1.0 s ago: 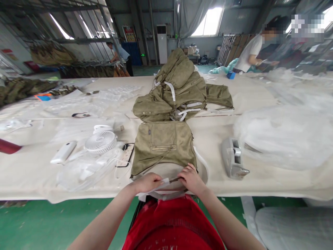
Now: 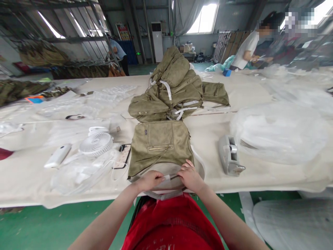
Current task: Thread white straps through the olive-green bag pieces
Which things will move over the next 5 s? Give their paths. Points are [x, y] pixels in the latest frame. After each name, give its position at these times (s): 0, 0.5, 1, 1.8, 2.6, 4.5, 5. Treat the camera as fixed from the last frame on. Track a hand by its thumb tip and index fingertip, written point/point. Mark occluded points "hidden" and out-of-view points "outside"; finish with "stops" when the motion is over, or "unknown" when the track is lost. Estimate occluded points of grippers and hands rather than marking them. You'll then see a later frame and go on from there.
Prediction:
white wrapping strip: [155, 185] [167, 181] [174, 182] [175, 183] [158, 196] [168, 189] [165, 196]
left hand: [166, 179]/[161, 185] [178, 175]/[176, 181] [186, 172]/[185, 177] [186, 170]/[186, 173] [185, 178]/[188, 173] [187, 173]/[183, 177] [188, 176]/[185, 180]
right hand: [180, 176]/[177, 178] [193, 174]/[189, 166] [201, 171]/[198, 166] [195, 171]/[195, 172] [189, 171]/[190, 180] [240, 171]/[236, 174] [200, 178]/[197, 182]

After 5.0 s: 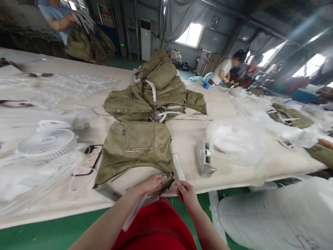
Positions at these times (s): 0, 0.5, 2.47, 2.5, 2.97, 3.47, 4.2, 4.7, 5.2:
olive-green bag: [137, 148] [137, 147] [135, 149] [135, 149] [135, 151] [132, 150] [139, 153] [149, 163] [147, 164]
white wrapping strip: [139, 204] [139, 204] [146, 211] [146, 211] [150, 193] [162, 213] stops
white wrapping strip: [180, 171] [180, 171] [180, 171] [180, 171] [177, 178] [146, 191] [93, 186] [108, 195] [104, 201]
right hand: [178, 182]/[175, 186] [165, 180]/[163, 186] [161, 183]/[162, 192] [161, 182]/[162, 192] [181, 179]/[186, 176] [159, 186]/[162, 188] [168, 203]/[166, 200] [172, 186]/[172, 184] [156, 169]/[159, 172]

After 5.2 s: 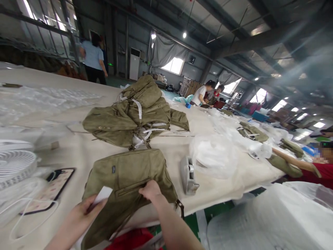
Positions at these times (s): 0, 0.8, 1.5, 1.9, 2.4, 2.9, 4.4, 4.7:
olive-green bag: [129, 186] [134, 182] [135, 181] [137, 181] [137, 178] stops
white wrapping strip: [91, 228] [89, 244] [95, 240] [105, 226] [118, 214] [116, 225] [142, 185] [142, 184]
right hand: [139, 191]/[143, 194] [142, 185]/[142, 189] [134, 195]/[136, 197] [142, 187]/[140, 194] [147, 186]/[147, 184] [148, 187]/[144, 185] [148, 182]/[145, 189] [145, 185]/[145, 190]

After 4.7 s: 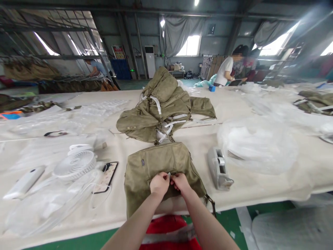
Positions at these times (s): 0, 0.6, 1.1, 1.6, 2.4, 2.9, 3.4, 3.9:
olive-green bag: [161, 171] [159, 172] [155, 175] [153, 174] [156, 175] [158, 174] [160, 173] [161, 173]
white wrapping strip: [168, 176] [168, 179] [168, 179] [168, 179] [156, 201] [150, 213] [152, 216] [159, 215]
left hand: [168, 176]/[168, 178] [167, 181]/[169, 181] [166, 181]/[168, 187] [165, 180]/[167, 187] [166, 182]/[168, 189] [166, 183]/[169, 190] [167, 182]/[167, 190] [169, 188]/[168, 193]
right hand: [171, 177]/[172, 182] [171, 175]/[172, 182] [171, 177]/[171, 182] [227, 172]/[226, 177] [223, 191]/[225, 195] [170, 182]/[170, 187] [168, 186]/[168, 191] [170, 191]/[169, 193]

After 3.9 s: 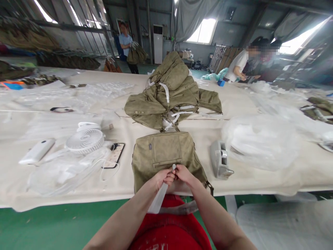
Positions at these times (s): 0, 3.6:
olive-green bag: [166, 158] [171, 163]
white wrapping strip: [161, 192] [96, 211]
left hand: [173, 171]/[173, 175] [154, 166]/[153, 155]
right hand: [174, 174]/[173, 175] [195, 171]/[197, 165]

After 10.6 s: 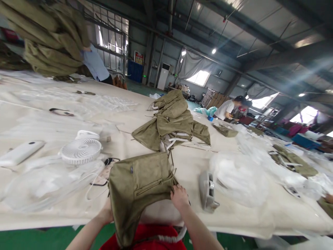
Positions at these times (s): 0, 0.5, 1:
olive-green bag: [142, 189] [145, 176] [147, 175]
right hand: [173, 193]/[172, 191] [173, 201]/[171, 192] [170, 204]/[167, 199]

